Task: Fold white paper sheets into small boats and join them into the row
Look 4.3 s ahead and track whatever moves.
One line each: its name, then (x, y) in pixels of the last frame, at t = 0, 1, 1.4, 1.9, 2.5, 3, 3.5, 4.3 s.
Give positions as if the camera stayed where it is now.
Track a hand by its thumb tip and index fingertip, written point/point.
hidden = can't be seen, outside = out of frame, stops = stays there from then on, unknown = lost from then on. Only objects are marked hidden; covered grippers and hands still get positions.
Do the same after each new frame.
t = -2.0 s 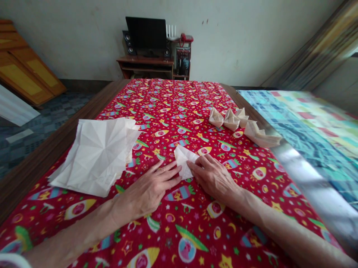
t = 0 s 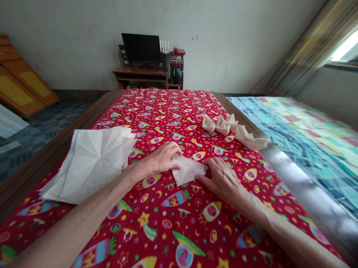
left hand: (179, 166)/(181, 157) (174, 166)/(173, 163) (172, 164)/(170, 166) (161, 169)/(168, 169) (189, 191)/(195, 172) (176, 189)/(185, 173) (163, 164)/(166, 166) (173, 168)/(172, 167)
right hand: (199, 176)/(204, 170) (189, 167)/(195, 165) (193, 164)/(194, 168) (199, 173)/(194, 173) (200, 180)/(194, 174) (199, 189)/(191, 171) (197, 173)/(194, 173) (195, 167)/(193, 145)

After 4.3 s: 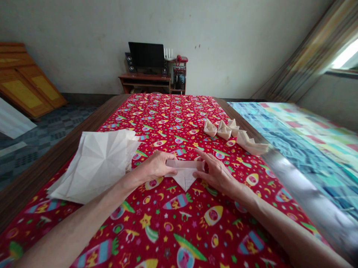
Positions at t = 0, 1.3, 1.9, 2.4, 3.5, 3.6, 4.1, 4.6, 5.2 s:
folded white paper sheet: (185, 172) (187, 164) (187, 164) (185, 162) (185, 164) (184, 164) (181, 163) (182, 162) (182, 160)
left hand: (175, 171)/(175, 170) (176, 168)/(174, 172) (173, 163)/(168, 167) (186, 183)/(198, 172) (174, 187)/(179, 171) (171, 183)/(175, 168) (166, 166)/(171, 161) (165, 165)/(172, 161) (168, 165)/(174, 160)
right hand: (196, 171)/(195, 149) (201, 168)/(203, 174) (200, 167)/(208, 174) (200, 167)/(206, 173) (196, 185)/(190, 169) (198, 182)/(190, 170) (189, 170)/(189, 170) (191, 170)/(190, 171) (193, 170)/(191, 170)

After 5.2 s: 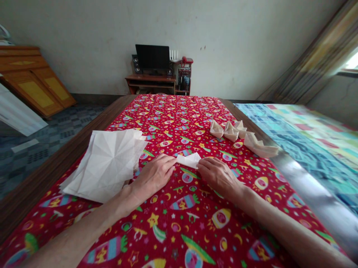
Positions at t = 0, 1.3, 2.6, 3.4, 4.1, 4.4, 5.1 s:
folded white paper sheet: (189, 161) (187, 155) (193, 168) stops
left hand: (175, 166)/(181, 161) (187, 161)/(188, 160) (186, 167)/(194, 158) (188, 169)/(193, 160) (186, 170)/(188, 172) (183, 170)/(185, 172) (183, 170)/(182, 173)
right hand: (200, 171)/(197, 171) (195, 164)/(196, 162) (198, 164)/(198, 165) (207, 172)/(199, 168) (206, 171)/(200, 171) (209, 170)/(203, 170) (205, 168)/(205, 171)

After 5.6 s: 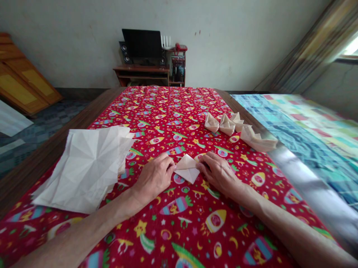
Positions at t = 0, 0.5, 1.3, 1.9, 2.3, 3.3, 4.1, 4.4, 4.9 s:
left hand: (173, 166)/(172, 170) (177, 170)/(176, 174) (176, 174)/(173, 176) (175, 172)/(173, 176) (175, 173)/(171, 176) (182, 186)/(188, 168) (174, 187)/(182, 173) (166, 172)/(173, 169) (172, 170)/(172, 175)
right hand: (200, 164)/(200, 167) (199, 166)/(198, 167) (196, 167)/(201, 171) (196, 167)/(203, 171) (195, 167)/(202, 170) (196, 167)/(200, 169) (202, 183)/(188, 173) (195, 182)/(183, 172) (194, 179)/(183, 171)

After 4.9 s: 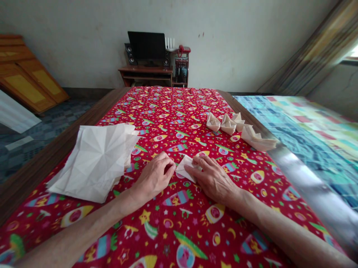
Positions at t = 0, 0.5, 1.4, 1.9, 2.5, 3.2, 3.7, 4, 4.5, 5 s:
folded white paper sheet: (186, 168) (186, 169) (186, 168) (192, 172) (194, 164) (185, 165) (185, 164) (186, 163) (186, 159) (188, 158)
left hand: (174, 165)/(174, 170) (176, 170)/(173, 172) (171, 173)/(177, 168) (183, 163)/(179, 173) (189, 164)/(189, 162) (176, 165)/(183, 163) (176, 168)/(183, 164) (179, 171)/(183, 167) (177, 161)/(179, 164) (179, 157)/(175, 160)
right hand: (195, 175)/(185, 167) (194, 175)/(185, 168) (194, 175)/(186, 168) (189, 178)/(187, 164) (198, 155)/(200, 160) (194, 171)/(192, 171) (196, 175)/(190, 174) (190, 181)/(187, 174) (194, 164)/(193, 168) (195, 161)/(198, 166)

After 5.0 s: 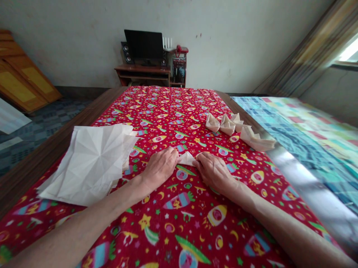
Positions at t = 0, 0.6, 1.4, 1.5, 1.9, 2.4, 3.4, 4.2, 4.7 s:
left hand: (179, 158)/(175, 161) (176, 159)/(174, 162) (185, 172)/(194, 160) (188, 178)/(195, 162) (188, 179)/(195, 163) (182, 178)/(188, 162) (180, 158)/(178, 163) (185, 161)/(185, 159) (182, 159)/(184, 160)
right hand: (195, 162)/(198, 167) (194, 161)/(198, 164) (194, 160)/(198, 164) (194, 160)/(198, 164) (195, 161)/(197, 164) (200, 179)/(187, 165) (190, 167)/(187, 163) (185, 167)/(183, 162) (188, 165)/(184, 163)

